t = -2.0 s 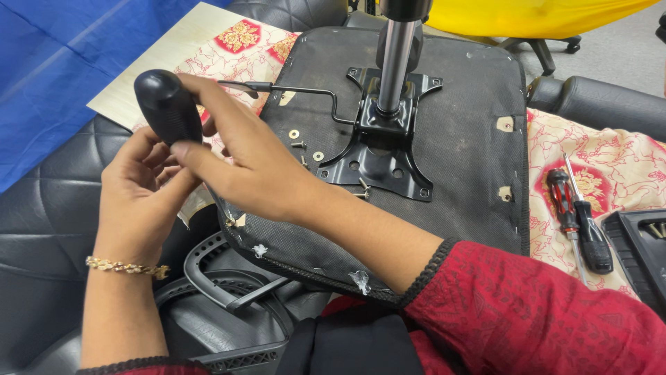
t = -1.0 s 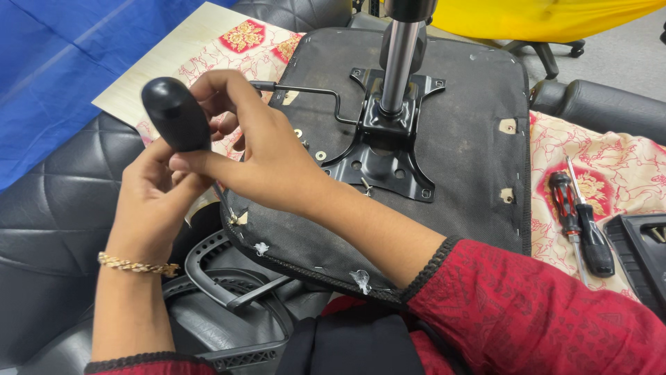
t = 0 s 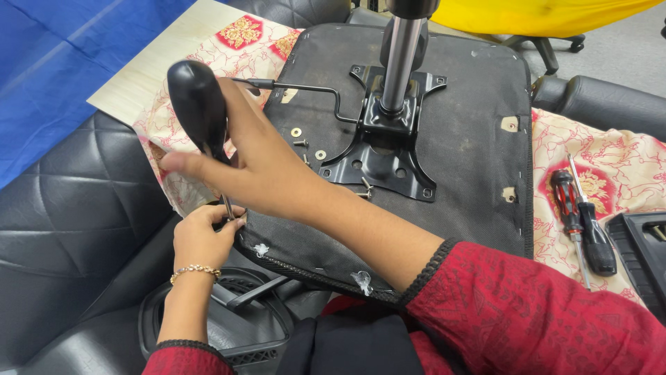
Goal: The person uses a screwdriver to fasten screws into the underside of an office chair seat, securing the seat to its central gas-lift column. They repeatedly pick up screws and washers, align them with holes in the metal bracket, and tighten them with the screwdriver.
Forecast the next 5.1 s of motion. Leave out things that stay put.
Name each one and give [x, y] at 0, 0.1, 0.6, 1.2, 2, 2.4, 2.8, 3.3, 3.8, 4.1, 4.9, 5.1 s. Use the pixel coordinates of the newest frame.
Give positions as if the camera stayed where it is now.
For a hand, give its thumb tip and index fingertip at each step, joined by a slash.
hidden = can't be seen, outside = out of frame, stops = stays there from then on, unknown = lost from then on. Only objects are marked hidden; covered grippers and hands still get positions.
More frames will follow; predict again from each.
large black-handled screwdriver: [206, 127] [204, 130] [216, 135] [200, 132] [190, 133] [200, 129] [202, 125] [180, 130] [186, 126] [192, 130] [174, 138] [187, 134]
left hand: [240, 221]/[237, 210] [240, 221]/[235, 211] [240, 225]/[229, 214] [237, 228]/[228, 215] [231, 224]/[230, 214] [234, 220]/[225, 220] [241, 224]/[221, 228] [217, 187]/[223, 171] [217, 180]/[217, 155] [208, 174]/[194, 145] [203, 183]/[201, 171] [213, 187]/[212, 169]
right hand: [172, 166]/[190, 88] [182, 167]/[190, 88] [186, 170]/[202, 97] [172, 166]/[184, 85] [174, 167]/[182, 101] [175, 164]/[189, 99] [189, 157]/[194, 90] [180, 160]/[181, 102] [189, 158]/[202, 97] [182, 176]/[185, 100] [167, 180]/[174, 102] [183, 168]/[190, 96]

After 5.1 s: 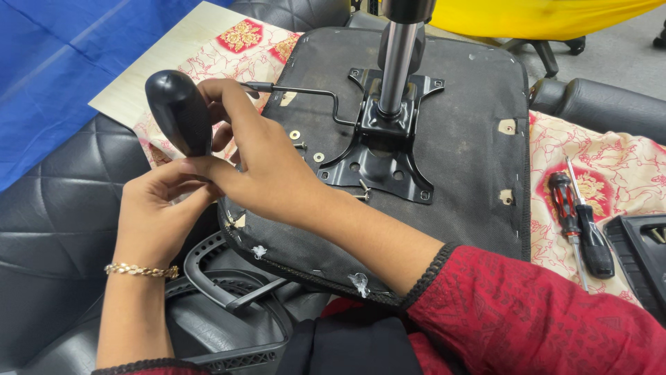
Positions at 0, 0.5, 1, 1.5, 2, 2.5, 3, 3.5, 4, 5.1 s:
large black-handled screwdriver: [190, 133] [209, 139] [199, 129] [205, 131] [194, 137] [196, 130] [183, 136] [177, 134] [196, 129] [223, 127]
left hand: [216, 186]/[215, 168] [211, 183]/[207, 168] [209, 184]/[208, 165] [217, 181]/[213, 164] [211, 184]/[211, 172] [209, 188]/[214, 173] [215, 192]/[213, 176] [207, 189]/[206, 174] [213, 191]/[210, 178] [232, 233]/[228, 203]
right hand: [187, 167]/[195, 96] [186, 168]/[196, 96] [196, 158]/[202, 96] [193, 169]/[197, 82] [177, 175]/[175, 120] [203, 160]/[187, 117] [204, 169]/[177, 123] [189, 198]/[181, 139] [198, 187]/[191, 141] [229, 171]/[216, 157]

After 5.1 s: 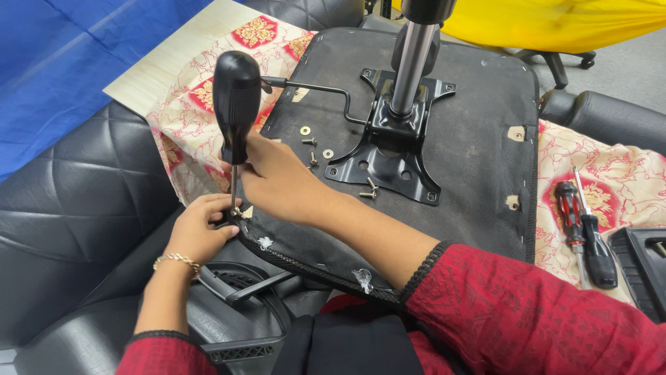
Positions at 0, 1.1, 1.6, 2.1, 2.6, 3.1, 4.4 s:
large black-handled screwdriver: [236, 123] [320, 99] [471, 98] [553, 148] [565, 149] [579, 141] [606, 134]
brass screw with washer: [235, 214] [233, 200] [296, 170] [310, 179] stops
brass screw with washer: hidden hidden [322, 198] [322, 198] [325, 200] [433, 197] [429, 198]
left hand: [237, 229]/[235, 198] [233, 195]/[229, 187] [289, 177]/[291, 156] [287, 191]/[291, 171] [325, 204]/[319, 202] [433, 198]/[431, 196] [424, 197]/[429, 192]
right hand: [239, 166]/[227, 151] [280, 138]/[290, 122] [416, 136]/[429, 118] [492, 174]/[504, 162] [504, 174]/[513, 164] [521, 163]/[531, 158] [518, 160]/[568, 135]

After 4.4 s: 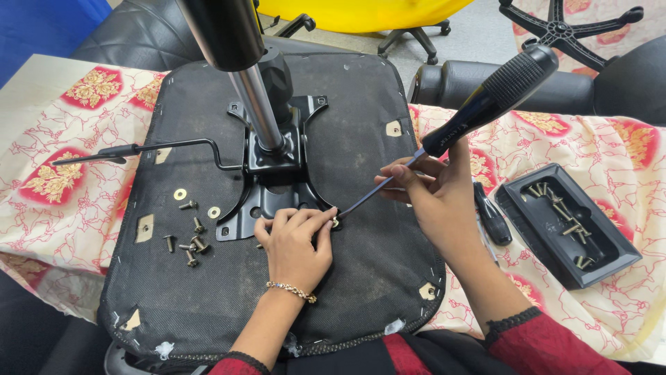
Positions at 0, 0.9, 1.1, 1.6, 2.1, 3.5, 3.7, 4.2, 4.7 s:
large black-handled screwdriver: [458, 127] [478, 131] [481, 130] [479, 131] [476, 134] [451, 127] [440, 127] [432, 128] [428, 131]
brass screw with washer: [334, 222] [329, 206] [333, 205] [336, 208] [335, 212] [338, 220] stops
left hand: [329, 221]/[334, 213] [330, 209]/[329, 202] [327, 201]/[329, 198] [335, 206]/[333, 203] [335, 219]/[331, 207] [342, 224]/[337, 210] stops
right hand: [396, 168]/[431, 133] [416, 159]/[450, 133] [421, 159]/[451, 134] [420, 160]/[450, 133] [417, 161]/[447, 138] [395, 166]/[431, 125] [387, 170]/[427, 125] [383, 171]/[419, 124] [378, 172]/[412, 126]

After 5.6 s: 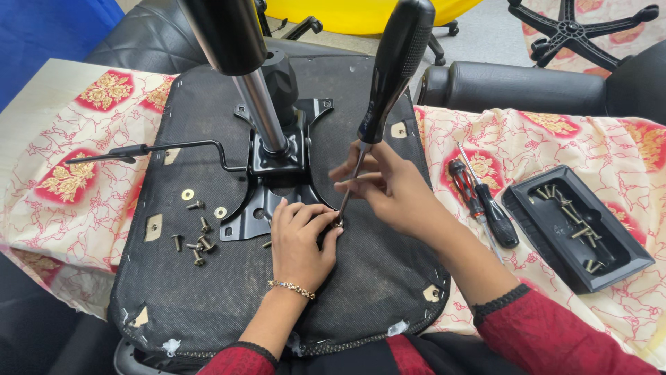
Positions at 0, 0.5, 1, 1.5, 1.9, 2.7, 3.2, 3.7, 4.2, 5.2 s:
large black-handled screwdriver: [379, 109] [364, 122] [355, 116] [340, 117] [317, 118] [332, 123] [335, 121] [330, 121] [313, 117] [319, 123]
left hand: [337, 229]/[336, 217] [347, 231]/[330, 222] [345, 232]/[332, 215] [326, 239]/[333, 220] [305, 199]/[312, 177] [350, 176]/[340, 162] [339, 175]/[327, 136] [337, 171]/[334, 149] [345, 171]/[330, 152] [339, 171]/[332, 156]
right hand: [359, 184]/[350, 153] [342, 190]/[345, 181] [333, 186]/[338, 175] [335, 194]/[336, 186] [321, 197]/[337, 183] [332, 197]/[331, 177] [330, 197]/[333, 181] [334, 198]/[331, 189] [337, 196]/[335, 185] [332, 204]/[326, 186]

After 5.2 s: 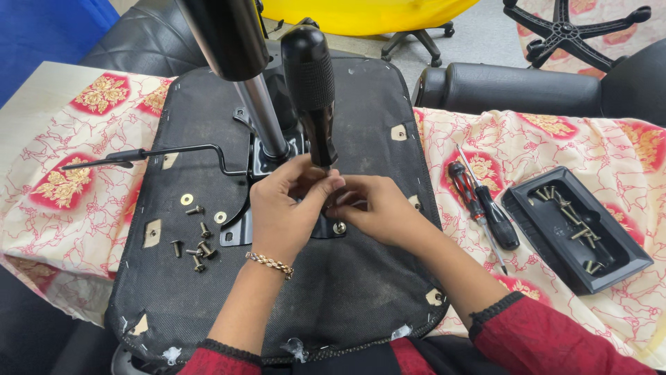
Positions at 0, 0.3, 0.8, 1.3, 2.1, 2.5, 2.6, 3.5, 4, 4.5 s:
large black-handled screwdriver: [317, 129] [331, 127] [360, 129] [348, 125] [333, 128] [323, 126] [319, 126] [352, 131] [357, 128] [352, 133]
left hand: [338, 177]/[330, 163] [353, 187]/[340, 170] [353, 180]/[355, 167] [347, 174]/[347, 167] [344, 180]/[345, 171] [338, 175]/[340, 163] [335, 174]/[336, 165] [359, 179]/[350, 169] [315, 184]/[323, 167] [284, 236]/[284, 224]
right hand: [331, 210]/[325, 192] [337, 199]/[340, 176] [344, 205]/[347, 195] [333, 207]/[328, 188] [335, 202]/[337, 193] [336, 205]/[331, 189] [335, 203]/[331, 188] [347, 204]/[345, 189] [340, 198]/[334, 193] [338, 201]/[333, 196]

